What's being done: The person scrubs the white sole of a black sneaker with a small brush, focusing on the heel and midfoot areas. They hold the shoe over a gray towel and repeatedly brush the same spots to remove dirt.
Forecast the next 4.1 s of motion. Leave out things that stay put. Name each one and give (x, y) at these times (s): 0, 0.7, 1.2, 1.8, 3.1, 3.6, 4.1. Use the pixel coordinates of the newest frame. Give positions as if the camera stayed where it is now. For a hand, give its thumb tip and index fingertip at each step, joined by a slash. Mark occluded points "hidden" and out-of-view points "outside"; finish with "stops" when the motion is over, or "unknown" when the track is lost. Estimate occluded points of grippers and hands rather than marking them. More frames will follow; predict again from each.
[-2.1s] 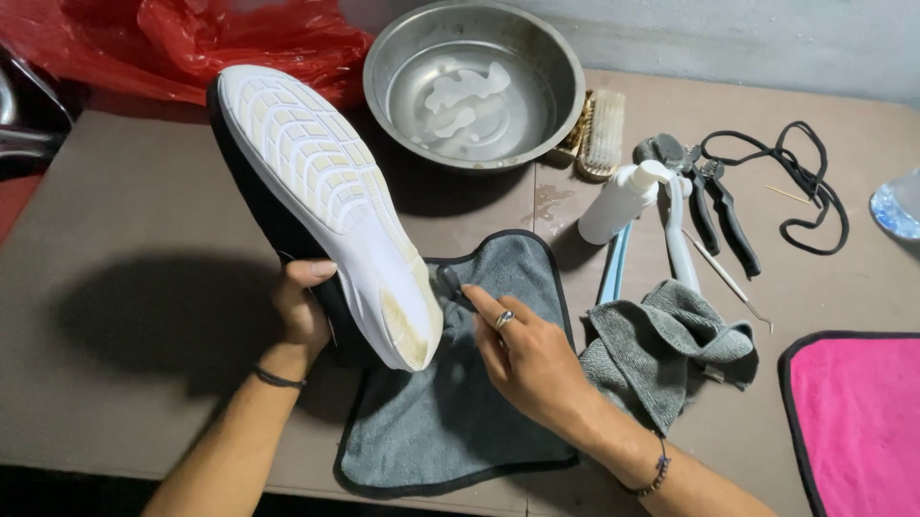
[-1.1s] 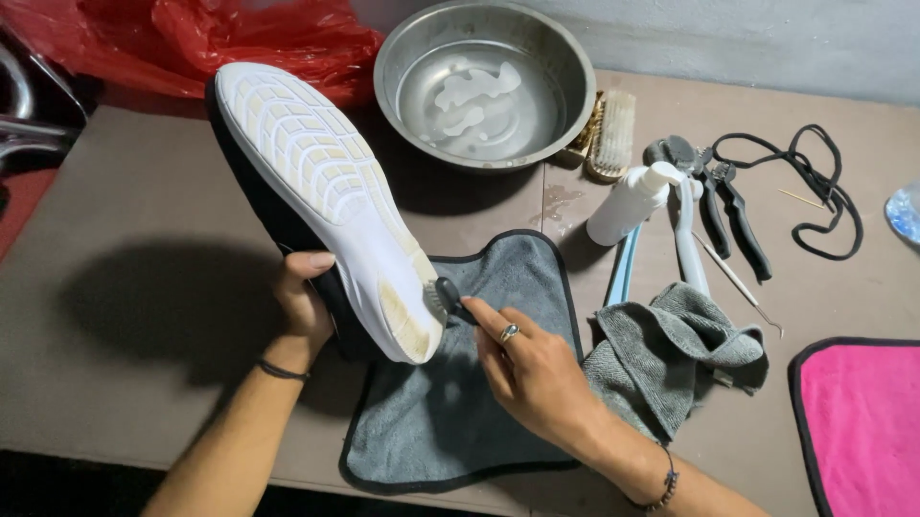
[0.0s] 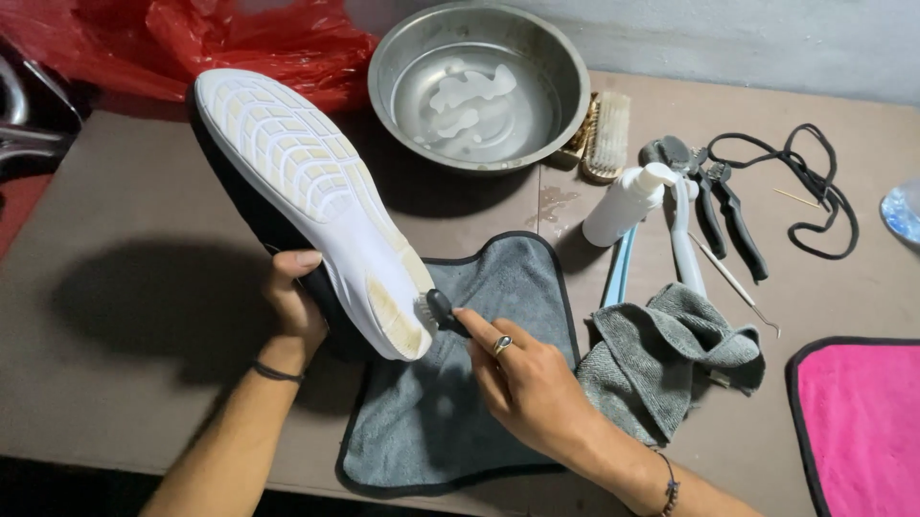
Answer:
black sneaker with white sole: (315, 217) (306, 218) (302, 217) (290, 217) (281, 222) stops
small dark scrubbing brush: (448, 316) (447, 319) (444, 325) (456, 303) stops
left hand: (309, 259)/(326, 226) (293, 253)/(310, 222) (290, 251)/(303, 223) (285, 249)/(294, 213) (284, 249)/(286, 206) (283, 246)/(285, 205) (282, 244)/(285, 212)
right hand: (474, 352)/(459, 306) (472, 357)/(460, 310) (474, 359)/(456, 316) (479, 337)/(467, 297) (482, 341)/(465, 298) (480, 336)/(465, 295) (477, 334)/(463, 294)

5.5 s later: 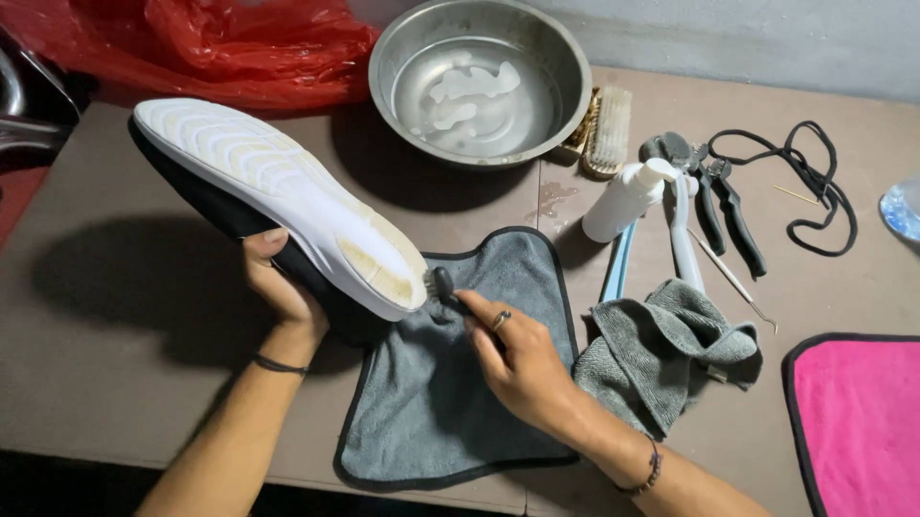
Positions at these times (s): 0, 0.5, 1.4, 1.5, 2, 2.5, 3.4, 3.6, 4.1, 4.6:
black sneaker with white sole: (280, 215) (281, 215) (282, 211) (282, 212) (276, 210) (296, 211) (357, 222) (368, 227) (371, 229) (383, 236)
small dark scrubbing brush: (451, 293) (455, 291) (449, 303) (451, 297) (446, 303) (447, 308) (443, 309) (446, 326) (452, 299) (448, 319)
left hand: (279, 238)/(281, 198) (273, 212)/(287, 196) (284, 232)/(285, 199) (286, 234)/(288, 202) (278, 232)/(281, 203) (277, 237)/(295, 202) (355, 226)/(370, 231) (357, 240)/(364, 245) (374, 227)/(385, 223) (374, 218)/(387, 225)
right hand: (473, 329)/(459, 291) (473, 319)/(460, 285) (471, 339)/(458, 300) (475, 335)/(460, 292) (469, 341)/(454, 299) (471, 344)/(456, 298) (476, 313)/(451, 301) (477, 327)/(452, 317) (481, 308)/(461, 295) (475, 325)/(455, 313)

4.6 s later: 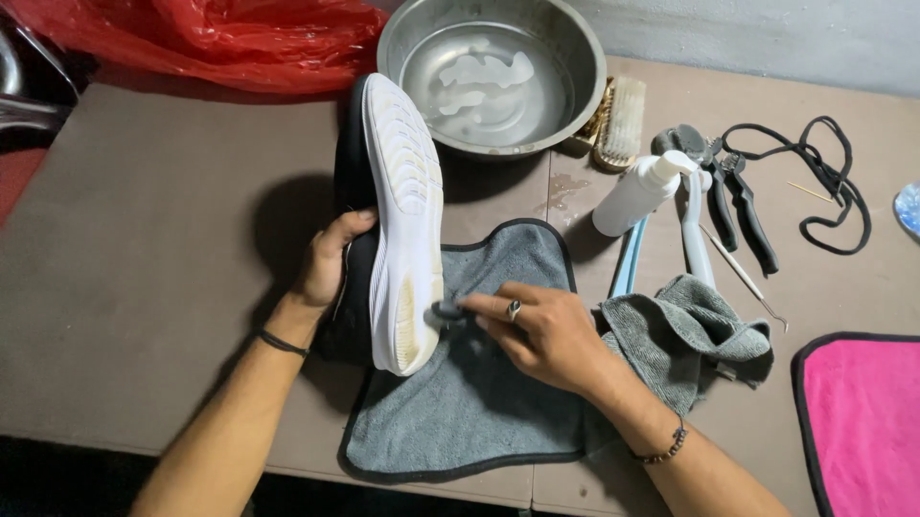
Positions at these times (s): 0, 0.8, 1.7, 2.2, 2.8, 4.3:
small dark scrubbing brush: (456, 310) (458, 303) (452, 319) (446, 341) stops
left hand: (380, 205)/(393, 213) (378, 214)/(399, 216) (394, 229)/(416, 235) (386, 229)/(403, 244) (369, 220)/(377, 239) (341, 197)/(388, 189)
right hand: (483, 316)/(462, 304) (483, 312)/(463, 300) (473, 316)/(454, 306) (466, 338)/(444, 328) (465, 341)/(447, 325) (471, 349)/(449, 329)

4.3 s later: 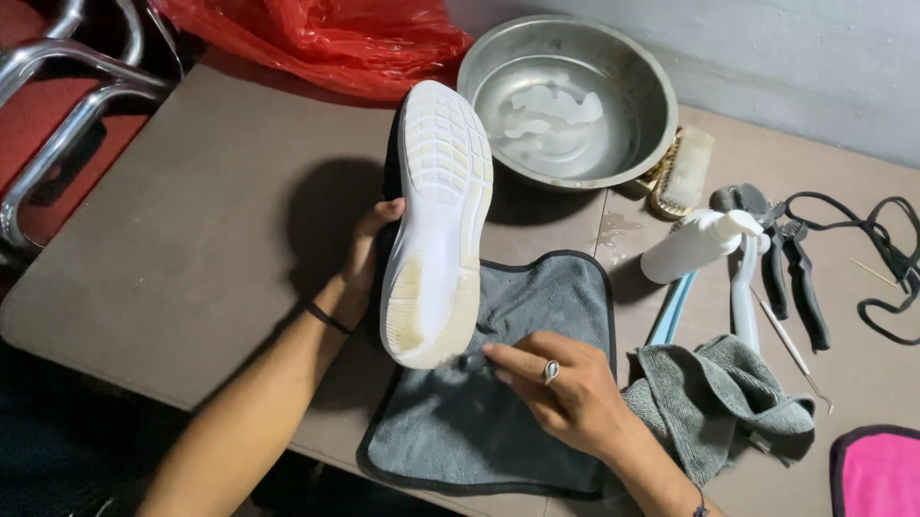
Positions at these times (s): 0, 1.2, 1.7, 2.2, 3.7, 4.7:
black sneaker with white sole: (436, 225) (437, 232) (439, 233) (441, 236) (392, 210) (385, 204)
small dark scrubbing brush: (480, 358) (476, 334) (471, 346) (479, 332) (506, 304) (497, 310)
left hand: (403, 205)/(445, 204) (408, 216)/(458, 223) (415, 209)/(449, 216) (423, 209)/(453, 222) (357, 186)/(394, 183) (357, 203)/(391, 173)
right hand: (504, 372)/(487, 348) (508, 349)/(493, 327) (504, 355)/(487, 339) (514, 347)/(493, 329) (530, 333)/(516, 302) (520, 338)/(510, 303)

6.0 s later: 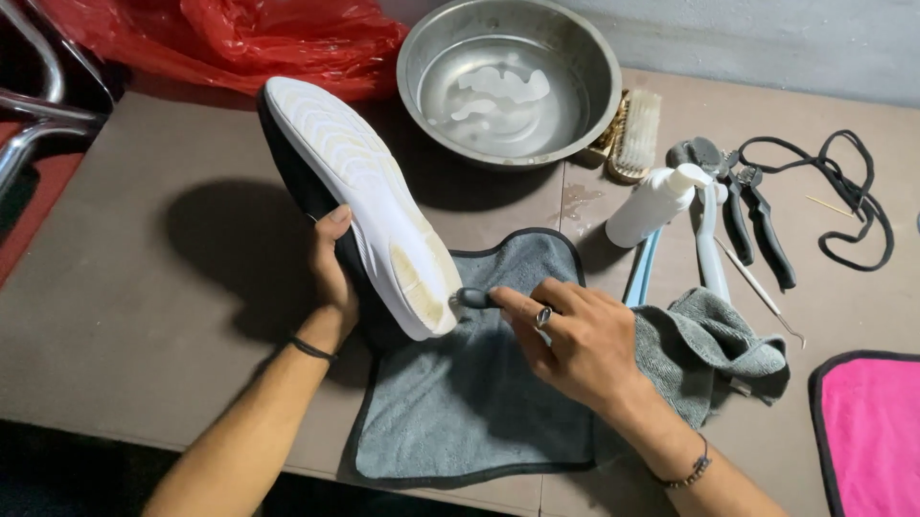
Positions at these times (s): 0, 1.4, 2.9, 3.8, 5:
black sneaker with white sole: (359, 211) (382, 215) (381, 216) (382, 212) (390, 215)
small dark scrubbing brush: (482, 299) (491, 297) (496, 282) (482, 297) (469, 326)
left hand: (366, 188)/(373, 195) (379, 193)/(384, 192) (377, 197)/(379, 193) (386, 194)/(379, 193) (383, 201)/(388, 205)
right hand: (512, 308)/(494, 296) (498, 300)/(493, 286) (504, 288)/(500, 276) (490, 305)/(488, 290) (481, 332)/(478, 321)

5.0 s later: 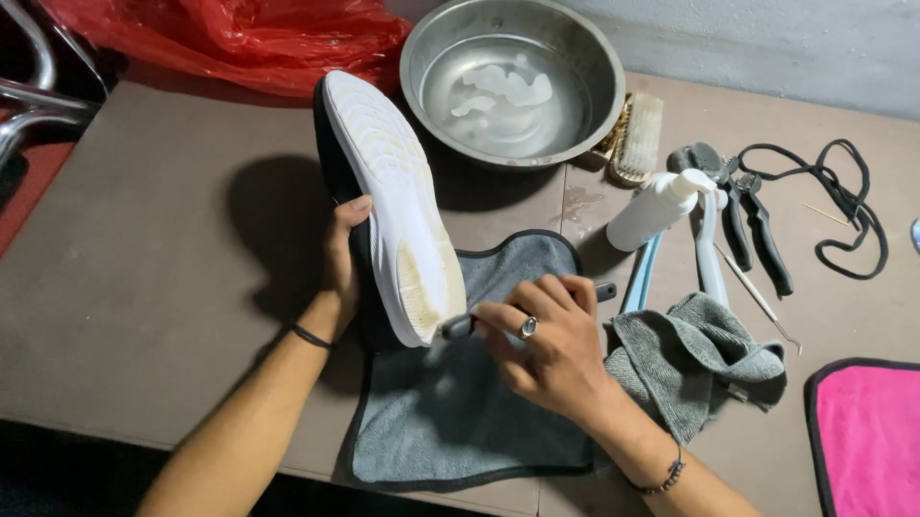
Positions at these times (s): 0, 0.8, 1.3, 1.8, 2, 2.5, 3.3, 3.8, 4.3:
small dark scrubbing brush: (469, 325) (483, 301) (484, 301) (486, 300) (477, 312) (467, 330) (480, 310) (477, 313) (474, 320)
right hand: (481, 330)/(477, 319) (502, 302)/(492, 298) (501, 304)/(493, 299) (505, 301)/(497, 301) (497, 319)/(492, 314) (490, 335)/(481, 324) (502, 319)/(495, 313) (501, 325)/(492, 318) (496, 332)/(487, 326)

